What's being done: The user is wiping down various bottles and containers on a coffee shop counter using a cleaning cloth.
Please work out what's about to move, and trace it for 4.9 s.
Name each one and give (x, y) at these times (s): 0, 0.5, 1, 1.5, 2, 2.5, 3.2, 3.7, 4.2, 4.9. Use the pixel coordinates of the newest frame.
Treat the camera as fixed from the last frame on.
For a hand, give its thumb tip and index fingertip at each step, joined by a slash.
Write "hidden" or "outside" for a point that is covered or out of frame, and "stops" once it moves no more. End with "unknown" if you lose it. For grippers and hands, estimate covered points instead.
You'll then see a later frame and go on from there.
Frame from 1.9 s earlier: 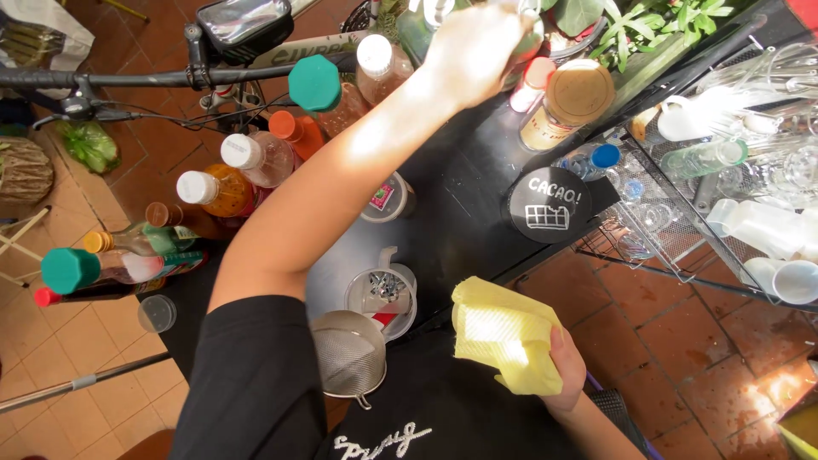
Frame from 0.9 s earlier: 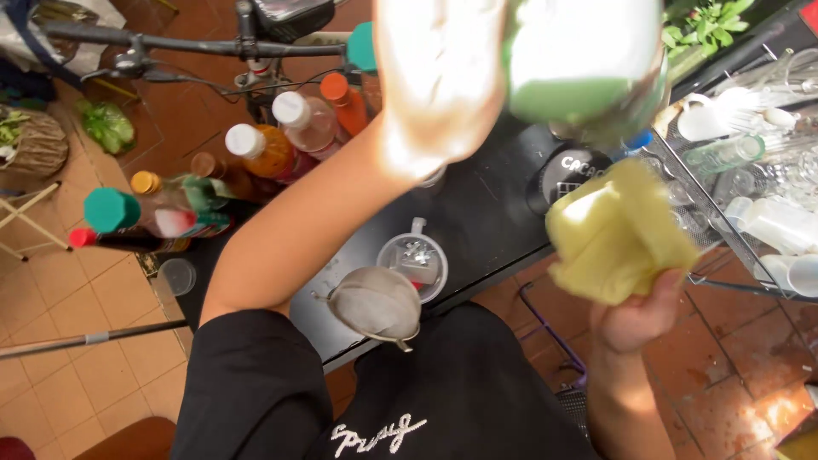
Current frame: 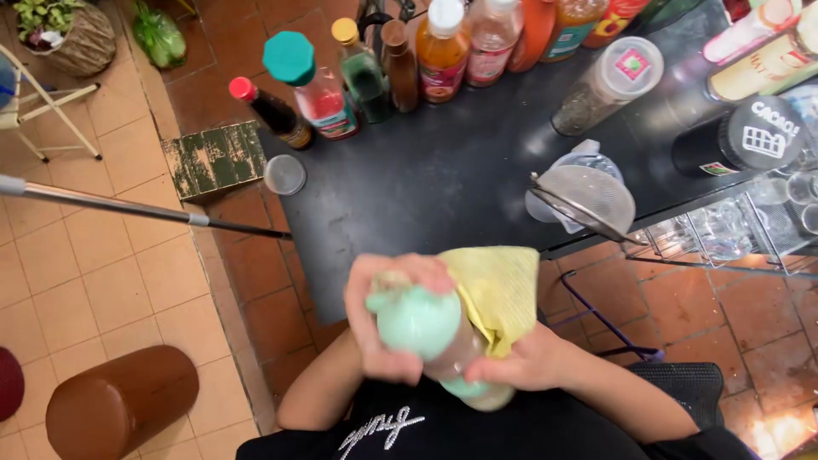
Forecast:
yellow cleaning cloth: (496, 291) (427, 280) (472, 325) (519, 343) (483, 266) (469, 241) (507, 276) (489, 254) (499, 312) (487, 218)
mint green stacked container with loop handle: (437, 339) (392, 282) (430, 296) (473, 318) (443, 272) (415, 274) (462, 316) (442, 300) (458, 340) (395, 276)
left hand: (412, 370)/(400, 282) (412, 288)/(365, 254) (432, 302)/(404, 251) (483, 386)/(477, 269) (473, 297)/(423, 255) (410, 285)/(359, 242) (449, 349)/(420, 285) (440, 319)/(395, 259) (419, 401)/(418, 281) (373, 281)/(326, 261)
right hand: (469, 376)/(449, 307) (407, 314)/(431, 255) (481, 351)/(427, 310) (509, 358)/(445, 295) (473, 315)/(455, 251) (468, 309)/(443, 272) (507, 322)/(466, 291) (493, 304)/(470, 274) (514, 348)/(445, 345) (481, 250)/(464, 238)

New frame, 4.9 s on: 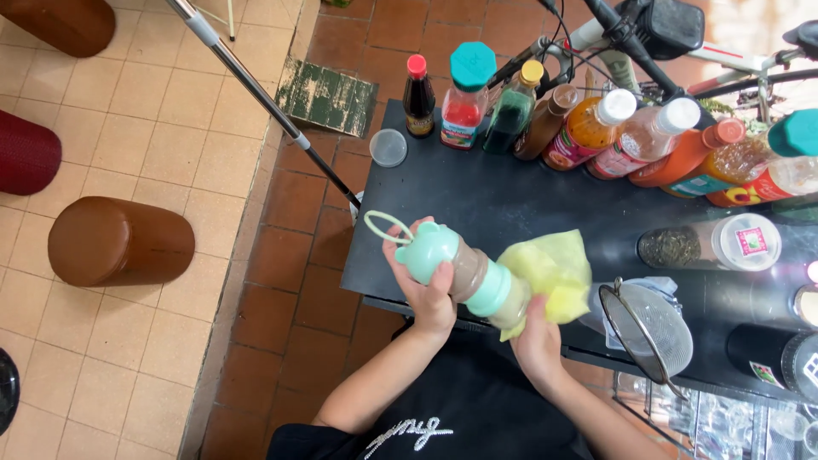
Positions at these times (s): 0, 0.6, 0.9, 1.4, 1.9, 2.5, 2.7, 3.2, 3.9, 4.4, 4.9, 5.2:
yellow cleaning cloth: (550, 272) (538, 284) (561, 261) (563, 263) (497, 305) (526, 257) (520, 283) (536, 285) (534, 234) (465, 278) (503, 321) (545, 287)
mint green stacked container with loop handle: (460, 272) (463, 266) (481, 303) (505, 302) (475, 280) (486, 296) (476, 258) (469, 241) (449, 263) (429, 241) (459, 269) (454, 264)
left hand: (444, 264)/(402, 224) (470, 279)/(435, 224) (477, 287)/(463, 218) (526, 346)/(464, 244) (505, 354)/(477, 264) (503, 349)/(474, 253) (479, 286)/(472, 213) (432, 243)/(464, 189) (408, 244)/(451, 234) (404, 244)/(436, 219) (432, 281)/(484, 241) (416, 270)/(475, 230)
right hand: (529, 297)/(516, 278) (532, 299)/(508, 283) (572, 280)/(548, 259) (550, 298)/(528, 268) (486, 343)/(481, 309) (535, 311)/(532, 277) (525, 315)/(510, 299) (579, 290)/(541, 269) (543, 284)/(529, 277) (464, 308)/(457, 284) (469, 316)/(477, 261) (526, 291)/(535, 259)

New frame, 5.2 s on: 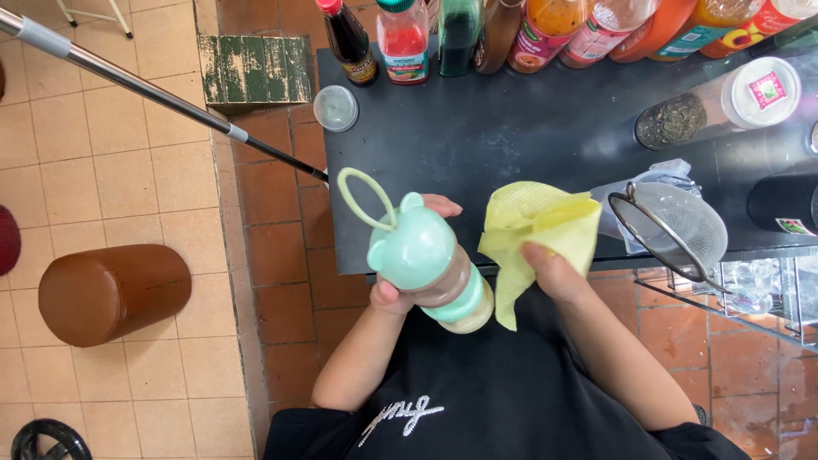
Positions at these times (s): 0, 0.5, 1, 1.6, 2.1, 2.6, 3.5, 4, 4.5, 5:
yellow cleaning cloth: (539, 236) (496, 261) (537, 292) (525, 235) (483, 279) (508, 280) (653, 397) outside outside outside
mint green stacked container with loop handle: (431, 266) (462, 262) (489, 302) (460, 258) (424, 242) (478, 303) (609, 438) outside outside outside
left hand: (390, 290)/(444, 215) (464, 315)/(471, 216) (464, 308)/(500, 240) (447, 248)/(439, 194) (444, 251)/(423, 202) (472, 330)/(490, 269) outside/(687, 431) outside outside outside
right hand: (521, 248)/(522, 208) (463, 316)/(461, 242) (533, 343)/(465, 314) (522, 249)/(535, 213) (499, 318)/(494, 305) (518, 337)/(456, 298) outside/(584, 429) outside outside outside

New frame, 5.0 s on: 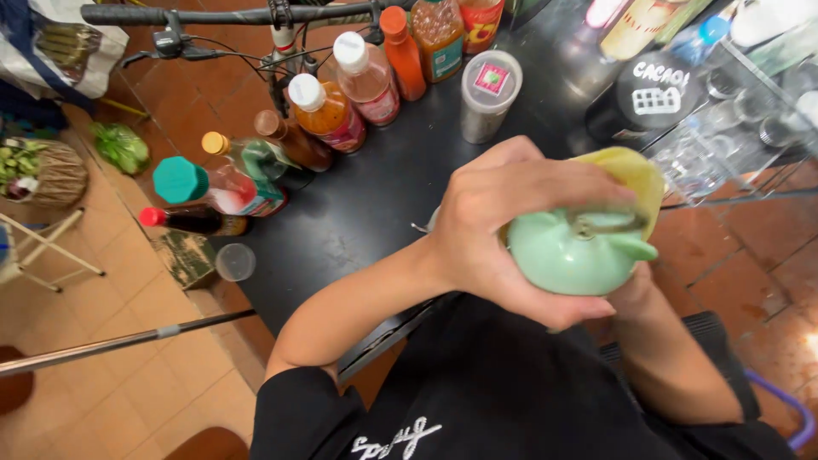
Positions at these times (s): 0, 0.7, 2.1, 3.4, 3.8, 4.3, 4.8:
yellow cleaning cloth: (626, 185) (674, 177) (815, 24) (695, 51) (618, 81) (674, 187) (347, 330)
mint green stacked container with loop handle: (575, 249) (746, 42) outside outside stops
clear jar of tea leaves with pink lid sticker: (488, 95) (488, 95) (488, 95) (488, 95) (488, 95) (380, 110) (329, 362)
left hand: (598, 304)/(611, 199) (765, 87)/outside outside (564, 58)/(562, 19) (512, 116)/(521, 24) (385, 179)/(263, 35) (320, 444)/(264, 330)
right hand: (616, 256)/(570, 196) (700, 158)/(661, 130) outside (740, 52)/(704, 42) (650, 100)/(621, 90) (748, 207)/(717, 148) (378, 389)/(345, 319)

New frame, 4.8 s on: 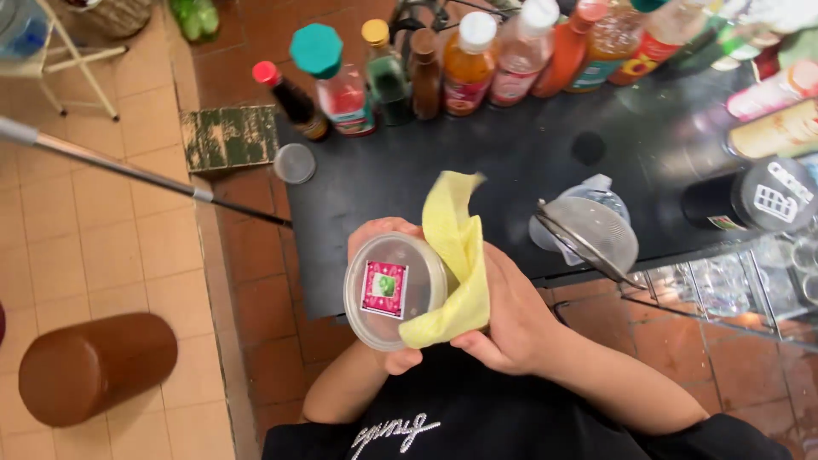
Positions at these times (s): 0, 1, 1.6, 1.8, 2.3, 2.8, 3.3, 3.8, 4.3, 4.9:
yellow cleaning cloth: (454, 266) (468, 269) (453, 319) (443, 305) (486, 303) (466, 284) (470, 287) (459, 265) (539, 250) (494, 289)
clear jar of tea leaves with pink lid sticker: (399, 291) (380, 297) (419, 317) (439, 298) (479, 261) (457, 314) (425, 274) (383, 297) (427, 251) (424, 293)
left hand: (411, 359)/(383, 222) (389, 361)/(370, 238) (472, 356)/(425, 261) (466, 344)/(474, 274) (490, 323)/(473, 255) (460, 343)/(447, 271) (449, 321)/(426, 253) (379, 357)/(386, 239) (419, 298)/(373, 223) (456, 339)/(416, 249)
right hand: (456, 338)/(461, 254) (465, 310)/(447, 271) (492, 340)/(461, 270) (464, 348)/(436, 283) (499, 339)/(467, 284) (483, 295)/(466, 270) (494, 317)/(470, 306) (485, 322)/(458, 297) (530, 288)/(515, 270) (515, 335)/(483, 315)

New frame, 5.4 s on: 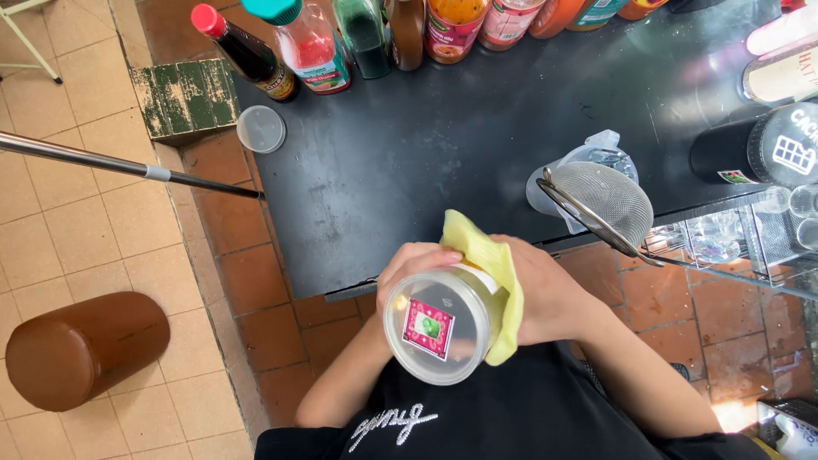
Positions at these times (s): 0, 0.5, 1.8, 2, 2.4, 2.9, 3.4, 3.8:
yellow cleaning cloth: (492, 275) (488, 289) (514, 201) (475, 284) (470, 323) (510, 339) (729, 406) outside
clear jar of tea leaves with pink lid sticker: (444, 317) (429, 313) (414, 292) (379, 287) (402, 318) (405, 329) (784, 217) outside
left hand: (468, 314)/(447, 248) (396, 384)/(429, 237) (364, 356)/(355, 235) (359, 359)/(353, 240) (385, 393)/(390, 274) (338, 437)/(292, 342) (747, 363)/(683, 20) outside
right hand: (474, 322)/(467, 252) (510, 383)/(439, 302) (516, 270)/(523, 236) (500, 353)/(484, 289) (445, 371)/(420, 287) (499, 325)/(472, 321) (639, 376)/(598, 375) outside/(777, 345)

